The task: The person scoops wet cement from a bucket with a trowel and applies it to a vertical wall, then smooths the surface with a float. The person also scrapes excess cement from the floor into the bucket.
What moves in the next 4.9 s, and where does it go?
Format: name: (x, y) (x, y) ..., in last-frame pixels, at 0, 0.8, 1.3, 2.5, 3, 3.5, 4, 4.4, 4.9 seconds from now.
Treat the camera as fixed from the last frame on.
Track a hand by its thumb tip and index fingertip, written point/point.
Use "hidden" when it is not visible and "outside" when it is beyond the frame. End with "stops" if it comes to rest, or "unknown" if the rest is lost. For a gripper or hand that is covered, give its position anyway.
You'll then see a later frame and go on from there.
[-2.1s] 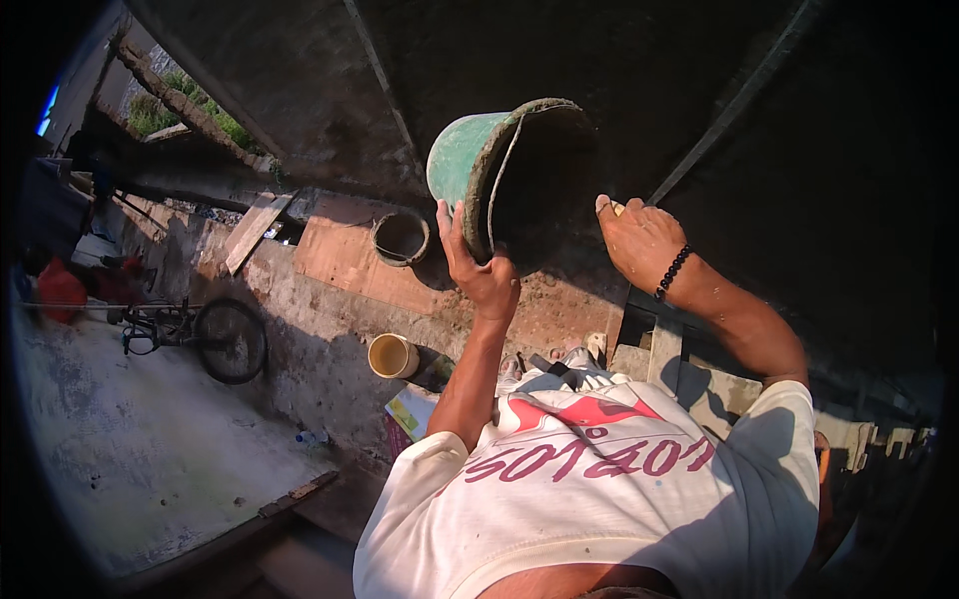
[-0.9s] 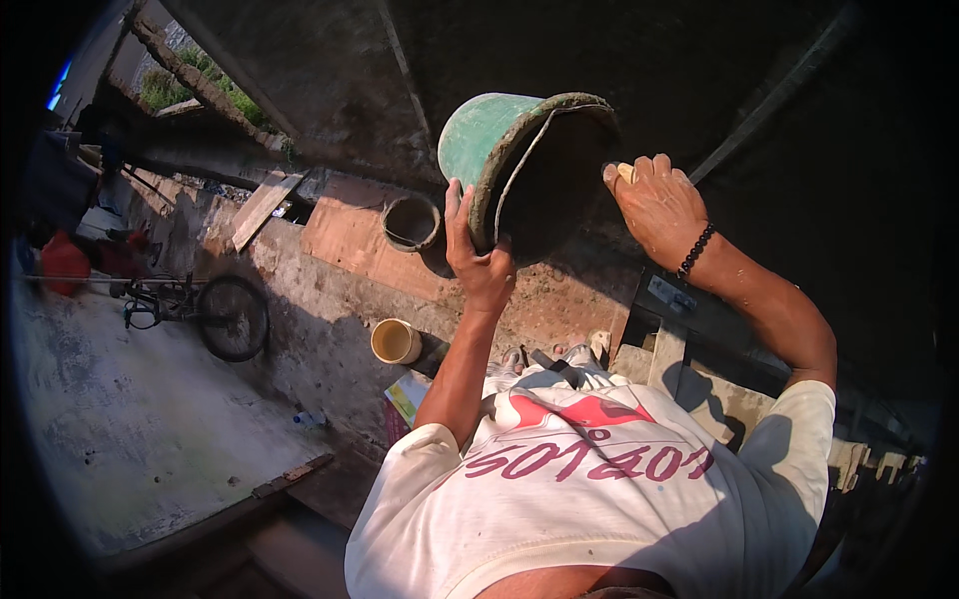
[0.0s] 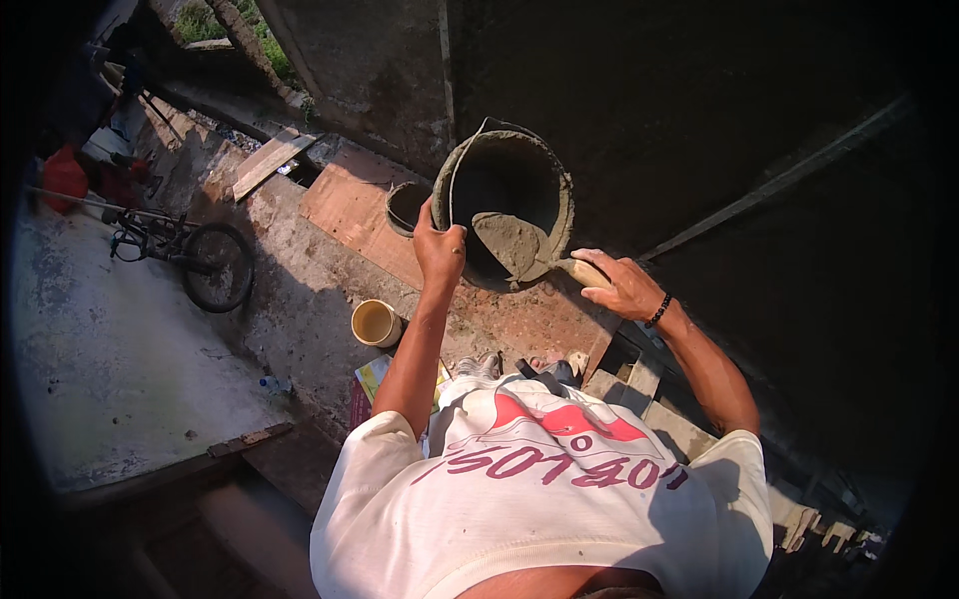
green cement bucket: (503, 207) (424, 292) (458, 288) (497, 279) (404, 296) (436, 288) (449, 267) (456, 260) (470, 258)
wooden-handled steel trowel: (536, 255) (591, 187) (672, 118) (529, 324) (541, 322) (596, 103) (467, 263) (472, 275) (502, 252)
left hand: (454, 228)/(442, 196) (399, 325)/(378, 305) (432, 327)/(411, 312) (448, 290)/(435, 255) (375, 322)/(359, 306) (405, 333)/(386, 313) (415, 316)/(395, 289) (412, 302)/(396, 269) (426, 294)/(407, 259)
right hand: (589, 295)/(579, 253) (693, 167)/(666, 144) (717, 150)/(710, 133) (567, 339)/(544, 318) (653, 304)/(617, 260) (658, 132)/(641, 104) (493, 288)/(490, 279) (503, 292)/(481, 270) (545, 262)/(511, 256)

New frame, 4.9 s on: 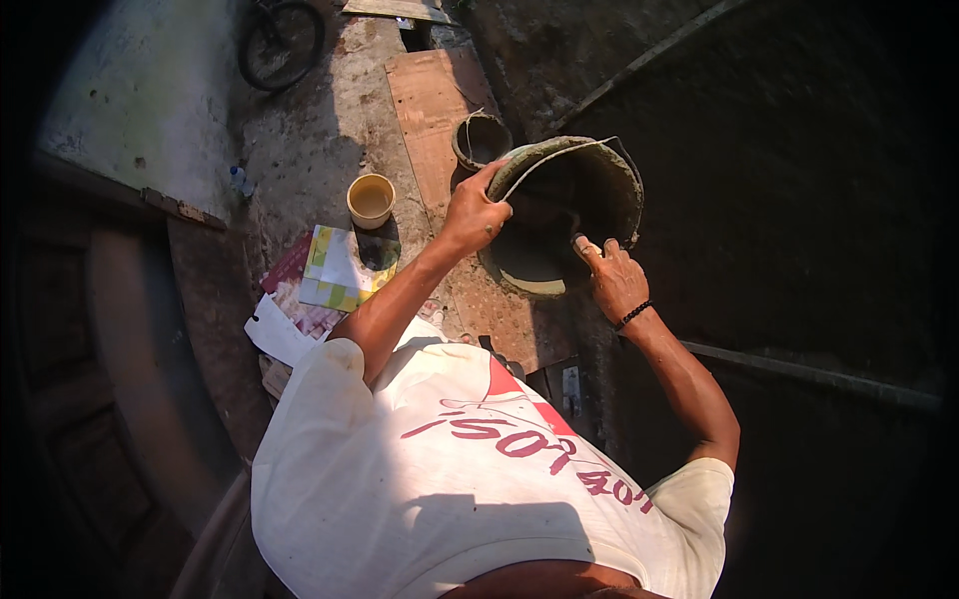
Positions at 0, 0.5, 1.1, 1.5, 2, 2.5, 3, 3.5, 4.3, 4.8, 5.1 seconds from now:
green cement bucket: (560, 214) (552, 211) (542, 222) (486, 187) (429, 202) (439, 216) (522, 273) (462, 274) (461, 195) (485, 134) (483, 141)
wooden-handled steel trowel: (577, 232) (600, 234) (535, 271) (534, 264) (636, 228) (830, 191) (538, 297) (559, 346) hidden hidden hidden
left hand: (501, 208)/(510, 169) (504, 213)/(513, 165) (513, 196)/(529, 159) (437, 176)/(440, 147) (397, 195)/(399, 170) (407, 209)/(407, 179) (486, 263)/(479, 245) (435, 275)/(417, 270) (439, 200)/(437, 200) (483, 139)/(459, 153) (428, 217)/(423, 212)
right hand: (601, 267)/(582, 241) (606, 263)/(602, 238) (554, 301)/(544, 265) (584, 324)/(564, 295) (676, 302)/(687, 268) (821, 222)/(817, 220) (573, 319)/(575, 303) (555, 359)/(564, 344) (516, 445)/(518, 448) (510, 395)/(518, 395) (505, 403)/(515, 407)

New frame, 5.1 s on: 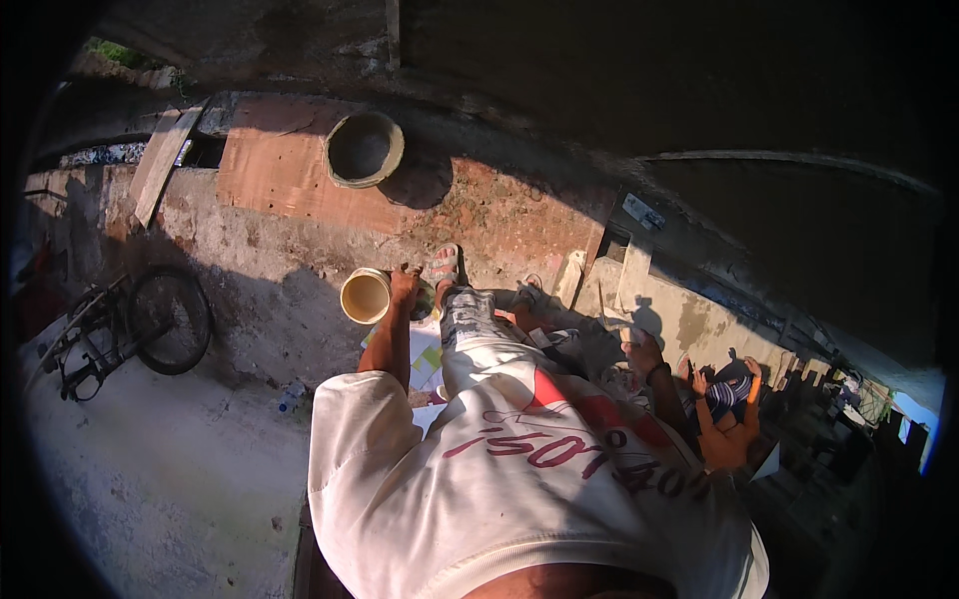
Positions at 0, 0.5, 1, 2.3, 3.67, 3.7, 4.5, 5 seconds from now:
wooden-handled steel trowel: hidden (584, 349) (576, 380) (576, 353) hidden hidden hidden hidden
long plastering float: hidden (628, 332) (628, 332) (628, 332) (619, 335) (624, 334) (743, 321) (796, 211)
left hand: (418, 266)/(407, 262) (389, 281)/(386, 268) (447, 201)/(438, 205) (541, 298)/(536, 290) (559, 299)/(556, 293) (555, 298)/(553, 293) (646, 320)/(638, 323) (566, 229)/(564, 233)
right hand: (622, 345)/(629, 331) (582, 361)/(589, 358) (572, 397)/(567, 401) (570, 368)/(570, 369) (617, 344)/(623, 341) (618, 344)/(625, 341) (737, 347)/(746, 321) (767, 256)/(757, 253)

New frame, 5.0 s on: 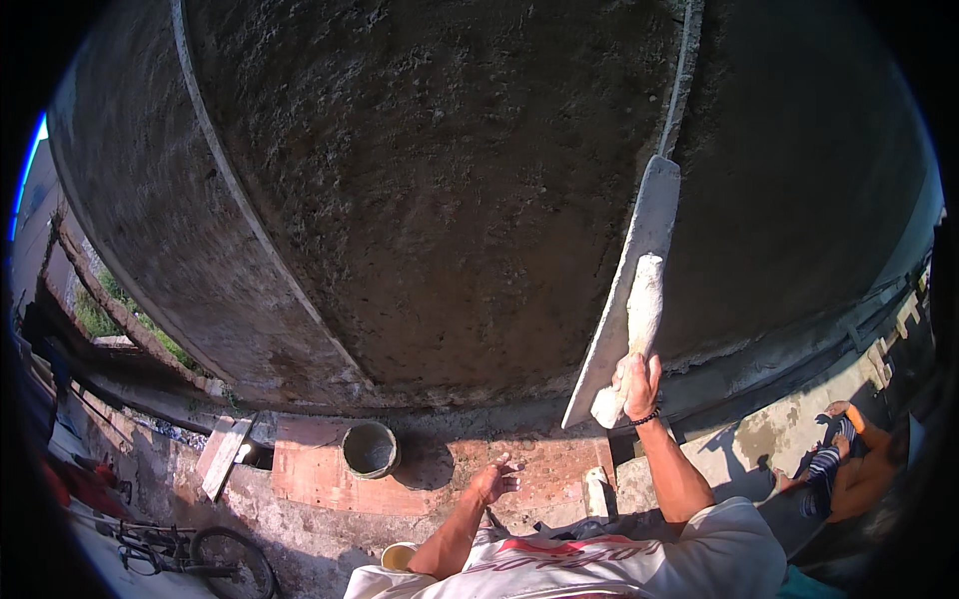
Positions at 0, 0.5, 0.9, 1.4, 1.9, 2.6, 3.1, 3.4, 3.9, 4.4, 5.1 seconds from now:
long plastering float: (629, 297) (597, 145) (530, 123) (548, 199) (452, 127) (492, 75) (511, 142) outside (416, 47) (454, 151) (361, 18)
left hand: (504, 455)/(514, 459) (414, 529)/(416, 530) (437, 561)/(440, 566) (428, 514)/(428, 511) (407, 494)/(406, 493) (414, 542)/(414, 542) (406, 509)/(403, 505) (407, 540)/(408, 540) (412, 486)/(414, 486) (405, 535)/(405, 534) (411, 511)/(412, 508)
right hand: (633, 354)/(630, 360) (596, 196)/(599, 183) (525, 164)/(535, 154) (541, 236)/(554, 222) (478, 159)/(489, 134) (503, 111)/(516, 85) (531, 187)/(540, 159) outside (424, 73)/(437, 50) (480, 182)/(488, 157) (334, 42)/(343, 19)

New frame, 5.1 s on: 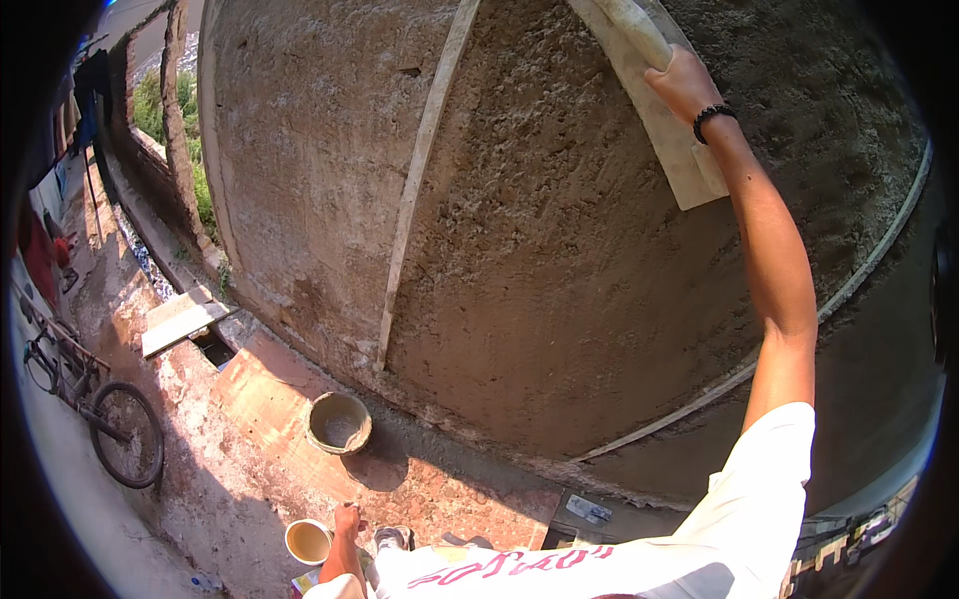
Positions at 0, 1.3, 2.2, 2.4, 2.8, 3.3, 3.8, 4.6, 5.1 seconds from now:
long plastering float: (659, 67) (630, 143) (687, 216) (770, 219) (652, 291) (609, 324) (711, 280) (673, 311) (575, 395)
left hand: (353, 507)/(354, 504) (326, 512)/(325, 509) (321, 598)/outside (315, 530)/(315, 529) (342, 508)/(341, 503) (313, 544)/(310, 540) (346, 523)/(347, 520) (305, 534)/(301, 533) (288, 530)/(284, 529)
right hand: (646, 74)/(662, 60) (623, 183)/(640, 166) (687, 248)/(701, 226) (769, 196)/(771, 177) (661, 335)/(677, 310) (611, 378)/(628, 360) (721, 267)/(728, 272) (685, 298)/(699, 302) (548, 410)/(563, 414)

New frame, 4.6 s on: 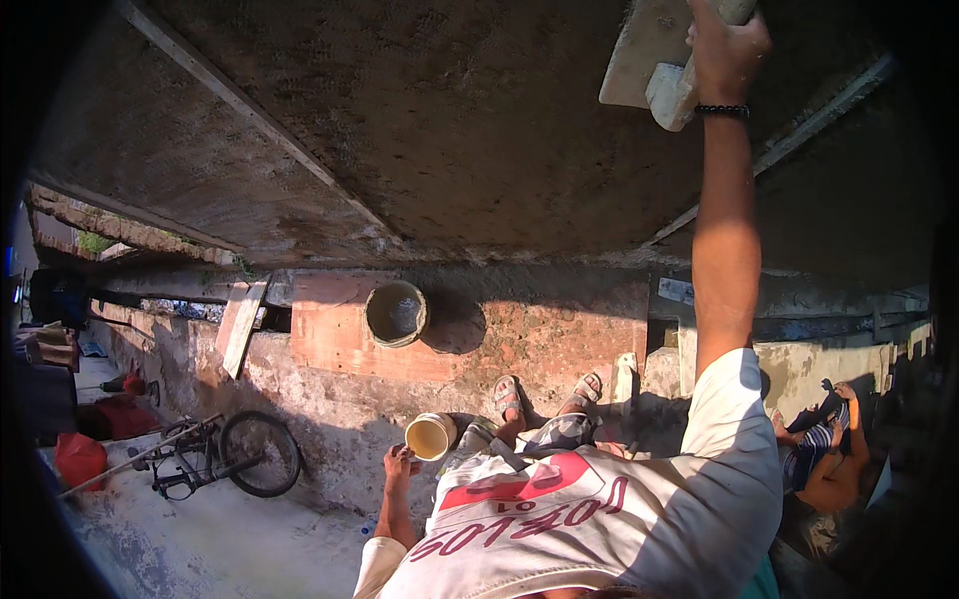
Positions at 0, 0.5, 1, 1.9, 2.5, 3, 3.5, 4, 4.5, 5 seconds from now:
long plastering float: (674, 37) (610, 175) outside outside (708, 33) (613, 165) (592, 189) (650, 135) (685, 129) (575, 173)
left hand: (406, 446)/(405, 444) (390, 451)/(389, 450) (409, 455)/(410, 454) (416, 471)/(416, 472) (422, 413)/(421, 411) (467, 272)/(462, 257) (468, 236)/(458, 223) (449, 211)/(430, 196) (472, 170)/(445, 151) (470, 169)/(447, 153)
right hand: (681, 13)/(710, 16) (585, 204)/(606, 202) (615, 31)/(623, 26) outside outside/(748, 4) (633, 126)/(643, 120) (602, 220)/(615, 209) (639, 167)/(656, 154) (675, 146)/(686, 136) (604, 211)/(611, 192)

